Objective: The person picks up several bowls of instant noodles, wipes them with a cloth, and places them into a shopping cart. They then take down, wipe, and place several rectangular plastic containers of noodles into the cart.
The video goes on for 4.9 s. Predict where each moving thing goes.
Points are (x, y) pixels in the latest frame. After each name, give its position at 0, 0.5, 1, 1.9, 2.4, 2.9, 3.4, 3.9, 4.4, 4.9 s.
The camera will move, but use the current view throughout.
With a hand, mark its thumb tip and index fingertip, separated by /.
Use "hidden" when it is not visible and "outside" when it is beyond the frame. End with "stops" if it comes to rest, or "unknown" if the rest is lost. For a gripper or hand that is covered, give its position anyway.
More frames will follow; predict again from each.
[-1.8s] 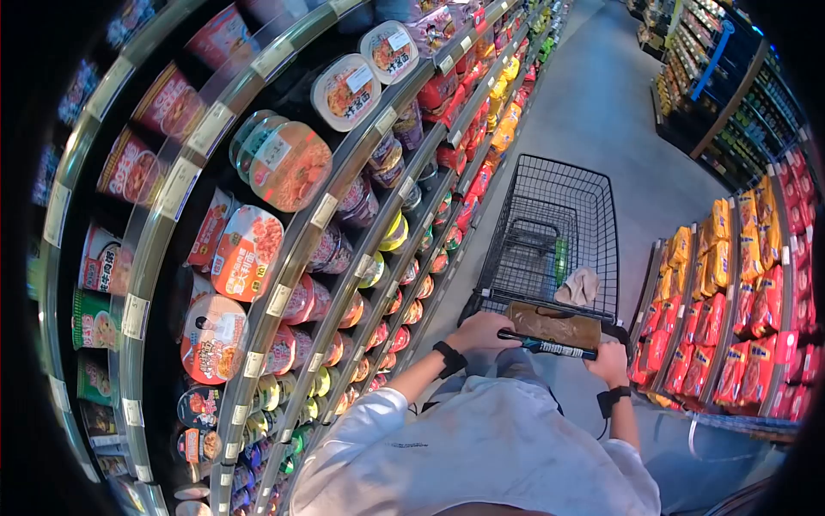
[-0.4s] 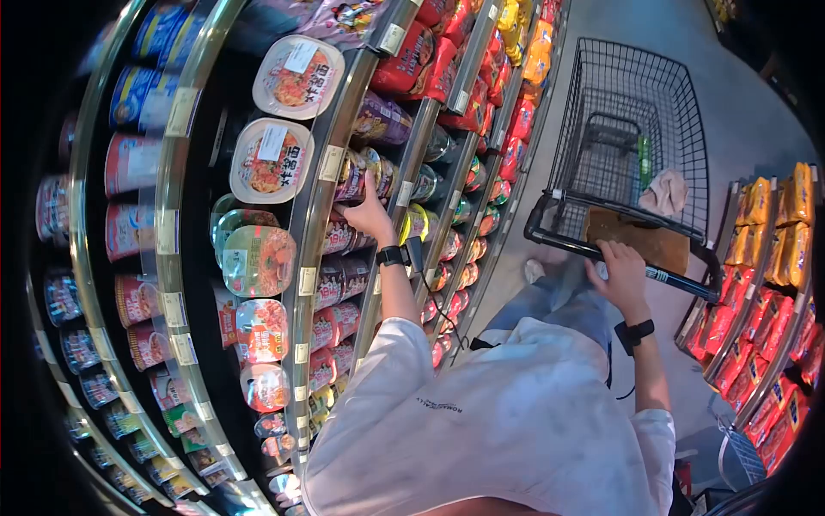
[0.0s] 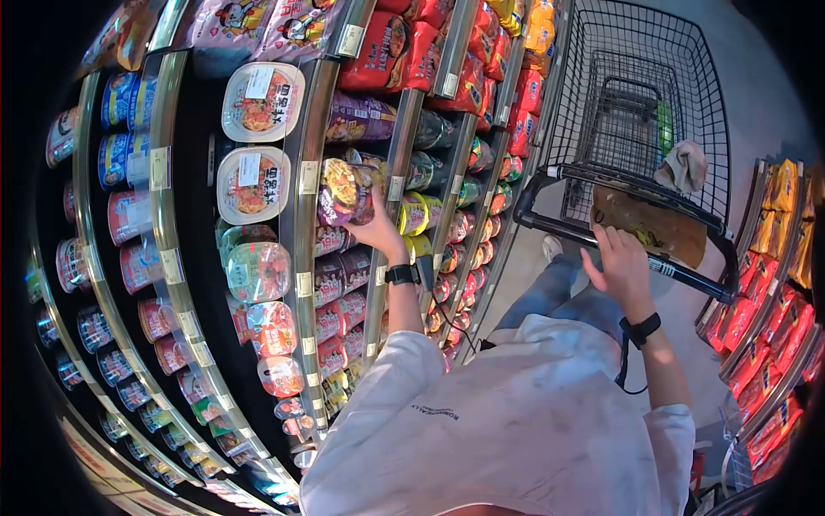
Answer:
black wire shopping cart: (634, 135) (651, 138) (626, 153) (630, 110) stops
light grey cloth: (682, 166) (682, 166) (682, 166) (676, 185) (646, 111) (601, 176) (649, 203) (561, 259) (645, 194) (684, 167)
purple instant noodle bowl: (351, 191) (442, 170) (453, 160) (499, 234) (497, 178) (480, 154) (560, 203) (536, 225) (556, 225) (621, 157)
left hand: (376, 189)/(344, 200) (468, 199)/(434, 185) (444, 184)/(446, 171) (507, 258)/(480, 234) (524, 211)/(477, 164) (526, 214)/(465, 130) (537, 248)/(522, 139) (498, 256)/(524, 156) (552, 215)/(552, 157) (433, 159)/(436, 153)
right hand: (590, 253)/(599, 229) (594, 259)/(606, 226) (617, 283)/(632, 255) (677, 189)/(675, 180) (655, 103)/(652, 84) (588, 163)/(582, 150) (644, 171)/(625, 145) (608, 198)/(580, 190) (633, 172)/(620, 154) (660, 140)/(652, 128)

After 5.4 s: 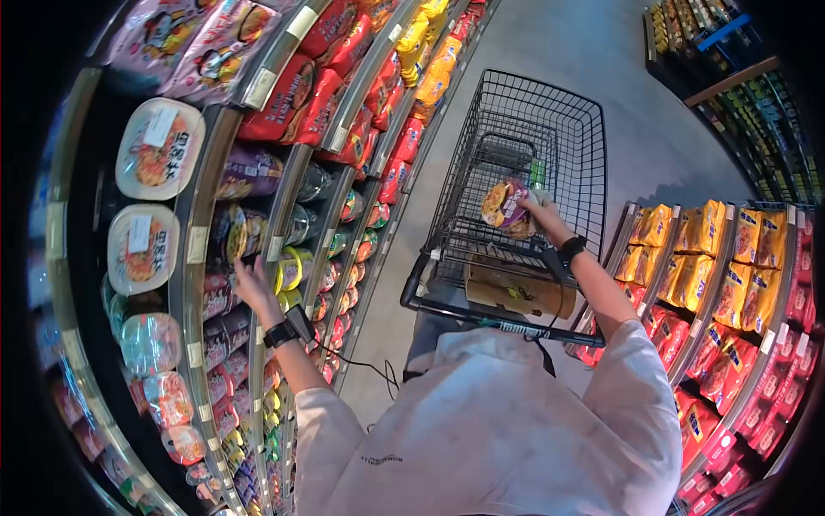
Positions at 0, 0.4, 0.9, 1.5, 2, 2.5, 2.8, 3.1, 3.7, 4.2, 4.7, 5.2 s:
light grey cloth: (539, 206) (526, 215) (547, 225) (472, 230) (363, 296) (432, 267) (473, 302) (562, 272) (589, 296) (553, 269) (505, 285) (500, 284)
purple instant noodle bowl: (509, 208) (495, 221) (501, 224) (501, 224) (501, 224) (501, 224) (501, 224) (501, 224) hidden hidden hidden hidden
purple instant noodle bowl: (241, 235) (241, 231) (238, 238) (289, 291) (348, 315) (385, 308) (398, 312) (425, 253) (502, 225) (490, 224) stops
left hand: (233, 261)/(243, 260) (233, 243)/(243, 238) (243, 243)/(230, 243) (282, 319)/(264, 274) (340, 335)/(332, 280) (365, 312)/(365, 269) (381, 325)/(380, 269) (416, 240)/(418, 232) (496, 213)/(488, 209) (338, 209)/(347, 205) (217, 208)/(221, 200) (220, 202)/(227, 191)
right hand: (520, 202)/(520, 197) (513, 219)/(513, 210) (550, 232)/(550, 213) (478, 251)/(493, 215) (361, 316)/(354, 277) (425, 284)/(421, 246) (453, 308)/(447, 277) (577, 288)/(574, 261) (609, 292)/(600, 282) (575, 262)/(566, 252) (513, 276)/(521, 257) (508, 274)/(519, 255)

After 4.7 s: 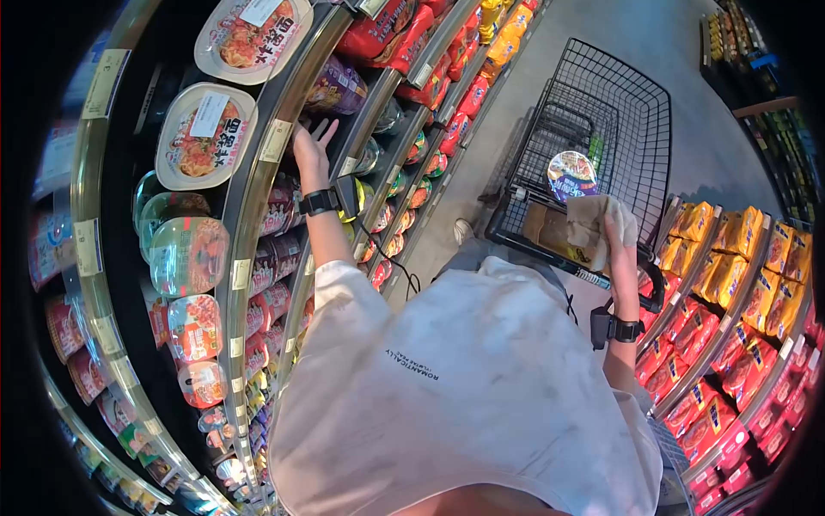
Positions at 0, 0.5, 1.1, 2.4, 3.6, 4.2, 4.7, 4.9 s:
light grey cloth: (598, 227) (597, 224) (608, 215) (605, 173) (597, 204) (659, 238) (638, 208) (633, 209)
purple instant noodle bowl: (329, 86) (329, 86) (323, 96) (549, 151) (529, 179) (614, 199) (605, 199) (605, 200)
left hand: (297, 114)/(297, 110) (304, 106)/(307, 101) (338, 92)/(307, 97) (526, 186)/(502, 119) (509, 155)/(521, 158) (586, 215)/(583, 192) (500, 205)/(480, 191) (502, 219)/(487, 211)
right hand: (611, 218)/(612, 205) (611, 213)/(613, 201) (623, 209)/(622, 195) (618, 180)/(589, 158) (594, 198)/(584, 185) (652, 225)/(653, 211) (635, 206)/(642, 205) (630, 223)/(630, 214)

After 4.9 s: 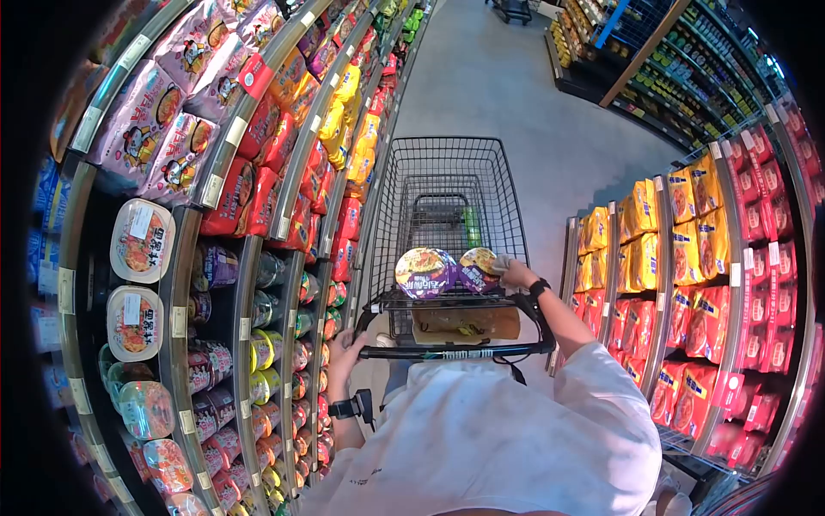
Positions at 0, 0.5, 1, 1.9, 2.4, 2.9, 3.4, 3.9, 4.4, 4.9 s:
black wire shopping cart: (450, 239) (445, 237) (414, 253) (365, 255) (363, 248) (338, 251) stops
light grey cloth: (500, 266) (472, 313) (440, 349) (384, 342) (384, 326) (312, 296) (296, 313) (282, 343) (269, 339) (254, 356)
purple instant noodle bowl: (480, 268) (393, 271) stops
purple instant noodle bowl: (217, 267) (217, 267) (217, 267) (220, 275) (219, 296) (290, 333) (274, 338) (248, 346) (245, 361) (238, 370)
left hand: (364, 335)/(355, 331) (363, 328)/(357, 323) (333, 342)/(331, 329) (204, 298)/(207, 287) (210, 318)/(209, 308) (247, 340)/(254, 311) (256, 346)/(263, 317) (223, 348)/(225, 320) (238, 366)/(235, 345) (231, 365)/(233, 345)
right hand: (501, 280)/(500, 272) (477, 331)/(476, 315) (432, 358)/(447, 351) (378, 349)/(391, 344) (379, 336)/(391, 327) (314, 305)/(318, 293) (286, 314)/(292, 300) (266, 340)/(278, 318) (261, 346)/(266, 328) (240, 358)/(244, 335)

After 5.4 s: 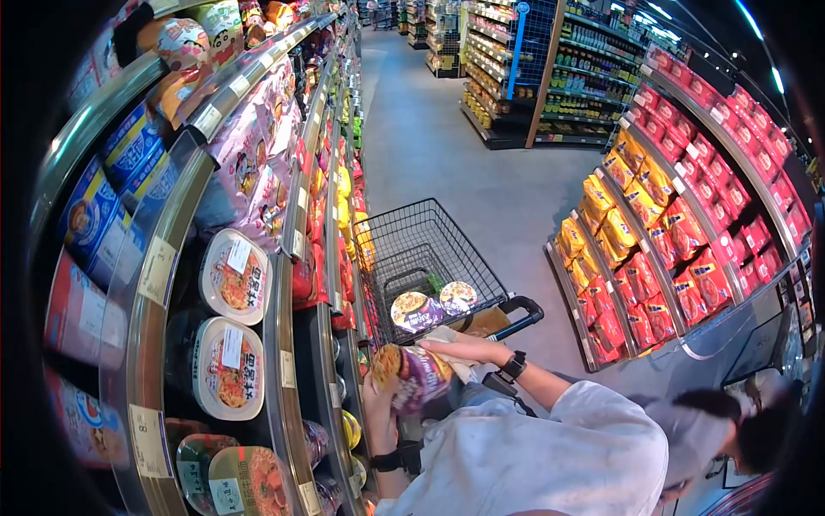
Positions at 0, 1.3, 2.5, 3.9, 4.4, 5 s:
light grey cloth: (454, 348) (474, 278) (307, 385) (305, 334) (301, 382) (298, 356)
purple instant noodle bowl: (411, 378) (452, 288) stops
left hand: (400, 377)/(382, 355) (429, 316)/(423, 320) (328, 380)/(315, 381) (316, 334)/(315, 333) (307, 378)/(299, 377) (308, 351)/(304, 346)
right hand: (425, 347)/(417, 349) (458, 278)/(454, 274) (433, 319)/(426, 323) (454, 316)/(448, 321) (455, 315)/(449, 318) (465, 315)/(459, 319)

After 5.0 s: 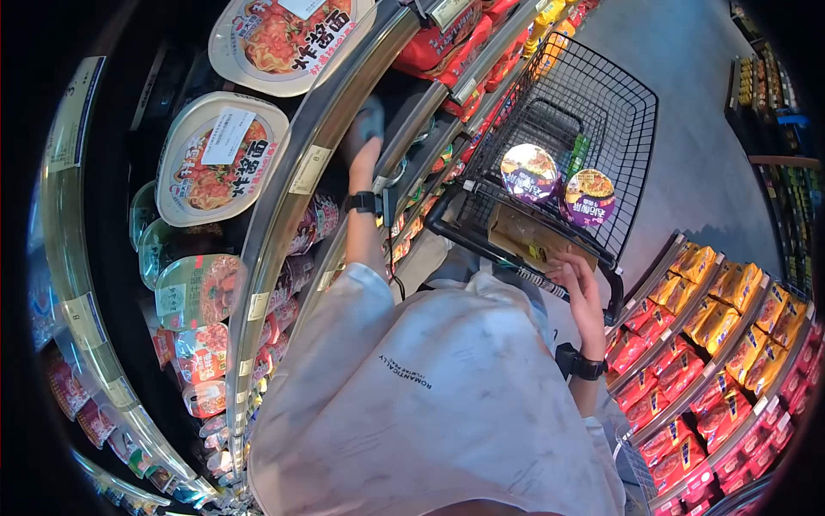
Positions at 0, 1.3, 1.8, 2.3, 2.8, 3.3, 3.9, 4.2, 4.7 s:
light grey cloth: (366, 125) (406, 95) (389, 107) (341, 166) (337, 175) (344, 145) (387, 130) (380, 102) (398, 121)
left hand: (383, 127)/(382, 118) (416, 110)/(423, 91) (400, 127)/(413, 110) (365, 158)/(365, 172) (347, 168)/(341, 161) (365, 151)/(354, 140) (386, 145)/(390, 128) (384, 107)/(384, 99) (385, 134)/(396, 117)
right hand: (565, 266)/(557, 256) (566, 284)/(558, 272) (556, 272)/(548, 262) (551, 256)/(541, 247) (557, 260)/(548, 249) (567, 267)/(557, 255) (582, 272)/(575, 262) (578, 267)/(568, 257) (584, 273)/(575, 266)

